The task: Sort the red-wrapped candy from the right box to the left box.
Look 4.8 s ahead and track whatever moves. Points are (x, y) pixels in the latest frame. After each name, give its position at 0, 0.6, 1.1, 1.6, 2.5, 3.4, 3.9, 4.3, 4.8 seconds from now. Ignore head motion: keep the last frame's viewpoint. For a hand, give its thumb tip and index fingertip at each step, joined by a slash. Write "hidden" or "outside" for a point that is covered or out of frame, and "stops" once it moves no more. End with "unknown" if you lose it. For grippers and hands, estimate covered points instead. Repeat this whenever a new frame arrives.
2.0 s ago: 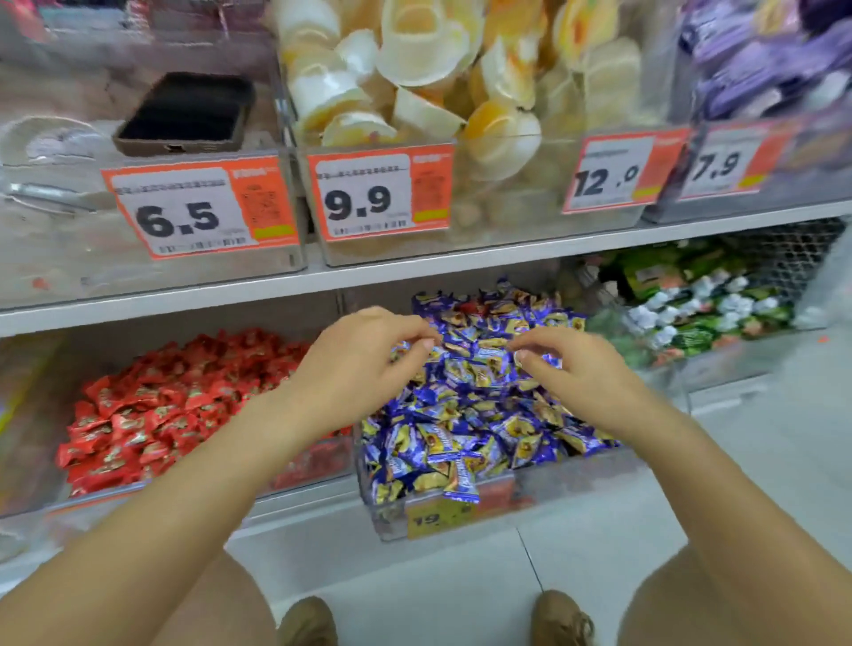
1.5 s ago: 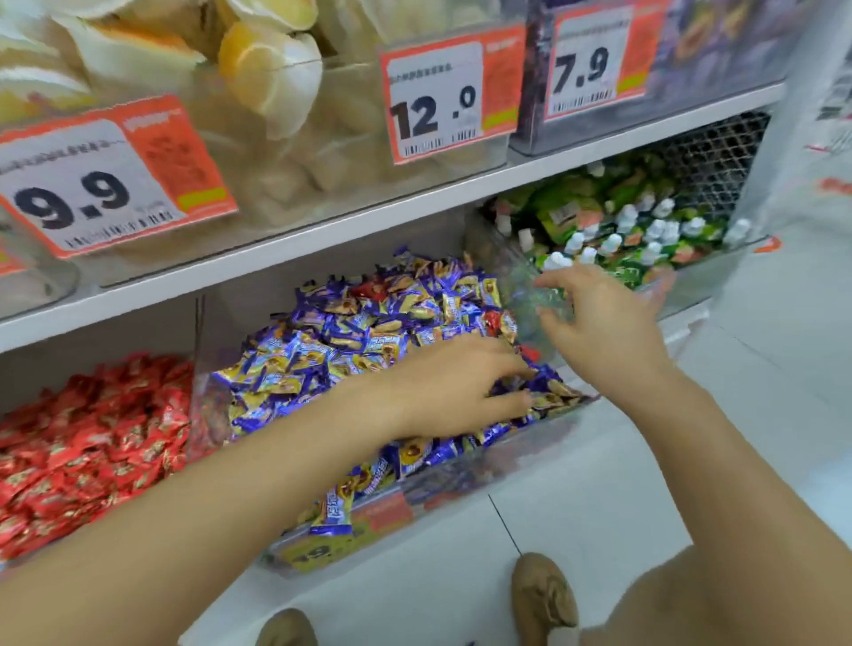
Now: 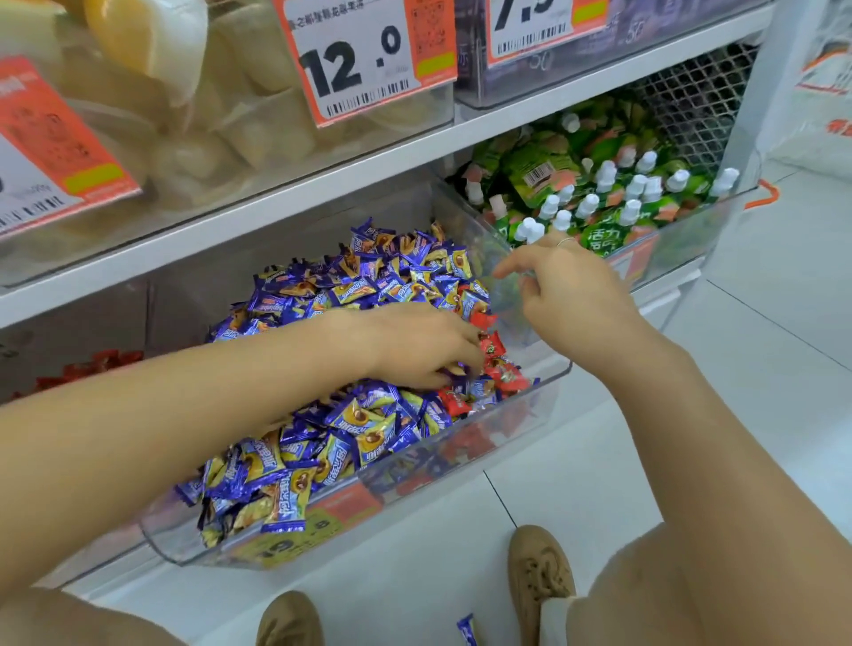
handful of red-wrapped candies: (482, 373) (490, 379) (488, 370) (432, 298) (460, 287) (406, 269) (367, 256) (396, 300) (412, 297)
handful of red-wrapped candies: hidden hidden hidden hidden hidden (478, 265) (453, 271) (531, 235) (556, 256)
left hand: (461, 374)/(486, 367) (472, 407)/(501, 400) (474, 422)/(484, 412) (430, 304)/(428, 308) (475, 288)/(450, 271) (427, 310)/(433, 299) (407, 255)/(412, 267) (404, 310)/(400, 298) (446, 276)/(462, 267)
right hand: (531, 276)/(492, 264) (527, 272)/(510, 207) (526, 271)/(504, 221) (487, 237)/(479, 221) (495, 242)/(495, 243) (470, 258)/(445, 251) (417, 275)/(417, 265) (487, 227)/(514, 244) (527, 251)/(554, 270)

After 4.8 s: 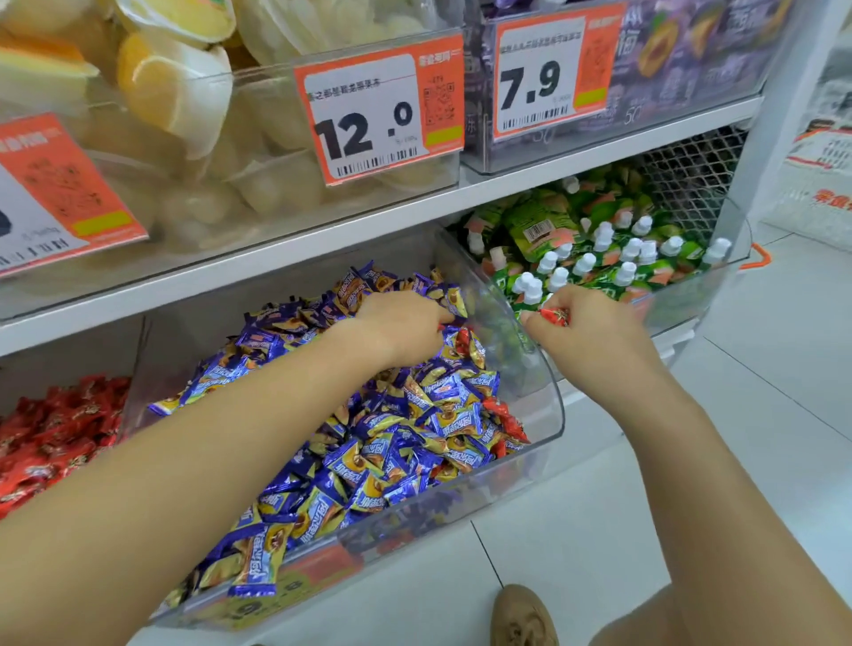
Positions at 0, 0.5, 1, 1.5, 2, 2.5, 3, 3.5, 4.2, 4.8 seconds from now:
handful of red-wrapped candies: (407, 344) (424, 342) (440, 340) (386, 316) (361, 327) (336, 348) (469, 373) (410, 378) (307, 389) outside
handful of red-wrapped candies: (551, 316) (539, 309) (539, 310) (453, 324) (451, 327) (447, 342) (509, 299) (518, 298) (440, 353) outside
left hand: (443, 324)/(459, 315) (472, 365)/(452, 337) (457, 347)/(450, 342) (412, 324)/(390, 342) (391, 325)/(363, 357) (368, 340)/(354, 374) (479, 373)/(502, 363) (509, 424)/(503, 416) (331, 366)/(324, 392) outside
right hand: (523, 308)/(549, 329) (521, 297)/(533, 302) (516, 298)/(531, 301) (464, 347)/(466, 349) (454, 369)/(439, 340) (403, 348)/(429, 348) (500, 300)/(498, 288) (505, 296)/(501, 284) (423, 338)/(403, 323) outside

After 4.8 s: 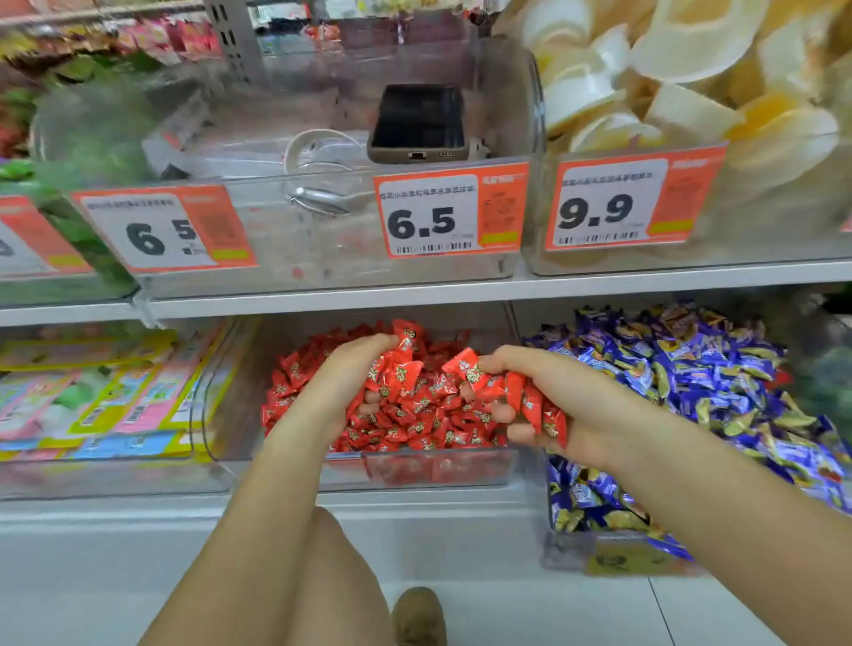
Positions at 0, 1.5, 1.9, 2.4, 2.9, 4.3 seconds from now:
handful of red-wrapped candies: hidden hidden hidden hidden (783, 470) (763, 451)
left hand: (398, 340)/(402, 354) (765, 555)/(757, 479) (648, 422)/(641, 379) (812, 528)/(839, 484) (751, 409)/(805, 383) (760, 419)/(743, 419)
right hand: (474, 373)/(478, 383) (808, 442)/(806, 443) (835, 400)/(826, 401) outside outside (769, 456)/(743, 440)

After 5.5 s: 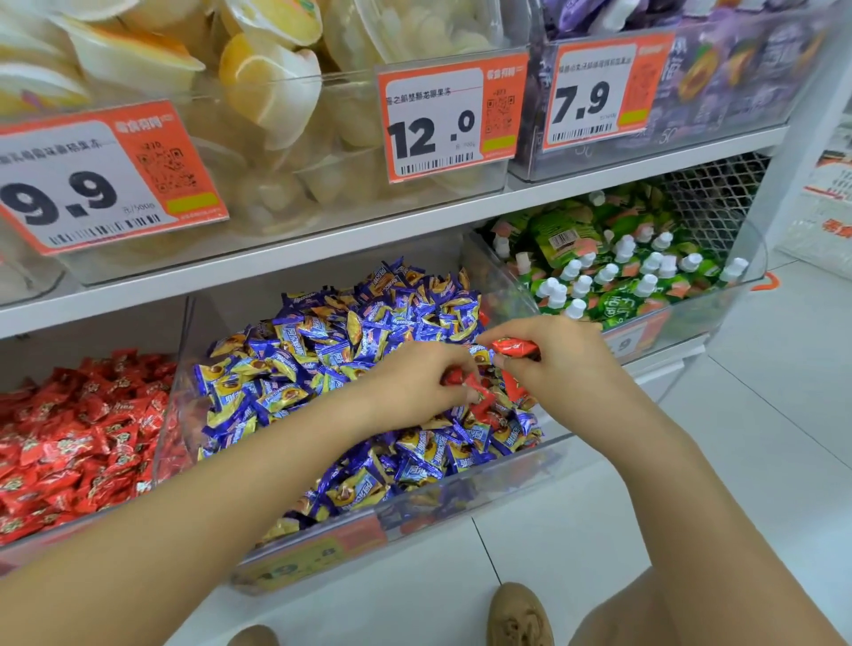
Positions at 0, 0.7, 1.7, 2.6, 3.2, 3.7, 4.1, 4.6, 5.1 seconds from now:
handful of red-wrapped candies: (514, 350) (604, 310) (592, 320) (576, 319) (517, 362) (492, 378) (477, 388) (401, 373) (217, 390)
handful of red-wrapped candies: (466, 385) hidden (469, 414) (492, 412) (397, 348) (322, 341) (314, 349) (268, 364) (54, 413)
left hand: (483, 391)/(479, 382) (502, 386)/(483, 399) (443, 391)/(450, 386) (495, 418)/(499, 401) (411, 355)/(408, 351) (337, 344)/(335, 334) (330, 356)/(324, 358) (282, 338)/(312, 341) (88, 396)/(104, 397)
right hand: (496, 349)/(473, 333) (592, 262)/(583, 273) (552, 305)/(549, 291) (538, 303)/(531, 290) (481, 359)/(470, 346) (487, 387)/(479, 373) (483, 398)/(476, 381) (377, 354)/(373, 359) (186, 372)/(175, 369)

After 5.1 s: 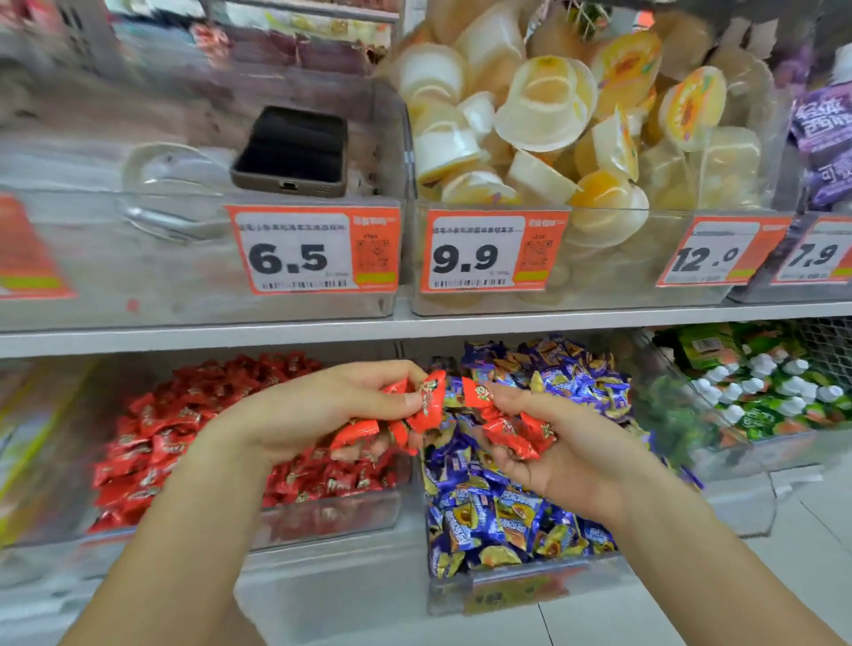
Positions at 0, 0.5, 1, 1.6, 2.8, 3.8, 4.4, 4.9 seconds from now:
handful of red-wrapped candies: (509, 424) (322, 419) hidden hidden hidden hidden hidden hidden
handful of red-wrapped candies: (397, 413) (222, 417) hidden hidden hidden hidden hidden hidden
handful of red-wrapped candies: hidden hidden hidden hidden (660, 414) (735, 399) (771, 403) (715, 433)
left hand: (428, 406)/(432, 409) (249, 421)/(257, 420) (258, 357)/(267, 369) (626, 386)/(618, 426) (668, 433)/(604, 441) (681, 453)/(684, 431) (667, 466)/(665, 466) (680, 443)/(666, 427)
right hand: (488, 403)/(471, 397) (307, 348)/(301, 364) (390, 444)/(365, 422) (723, 407)/(709, 387) (713, 413)/(700, 374) (724, 388)/(726, 418) (756, 380)/(762, 420) (679, 420)/(704, 428)

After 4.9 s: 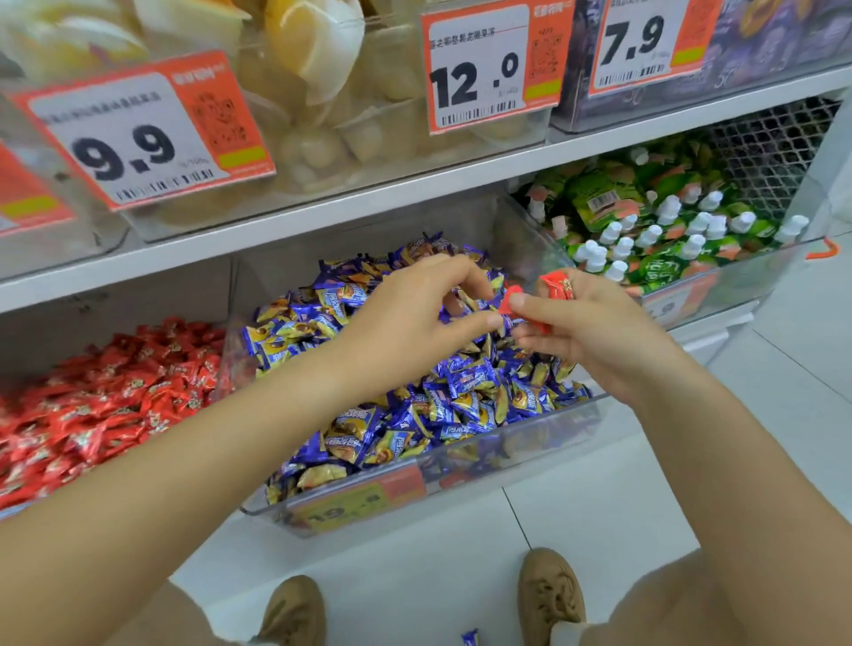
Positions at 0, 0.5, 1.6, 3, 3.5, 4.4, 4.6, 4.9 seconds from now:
handful of red-wrapped candies: (543, 296) (502, 319) (490, 328) (537, 306) (503, 322) (480, 300) (467, 314) (495, 292)
red-wrapped candy: hidden hidden hidden (426, 379) (426, 379) (421, 382) (419, 391) (424, 402)
left hand: (500, 317)/(489, 302) (436, 389)/(467, 361) (399, 385)/(383, 396) (377, 325)/(396, 318) (419, 348)/(412, 314) (433, 380)/(407, 369) (424, 378)/(425, 367) (427, 402)/(433, 368)
right hand: (506, 291)/(530, 293) (472, 319)/(482, 320) (445, 346)/(497, 343) (483, 308)/(547, 327) (482, 328)/(475, 313) (453, 305)/(484, 296) (450, 322)/(471, 309) (466, 287)/(491, 299)

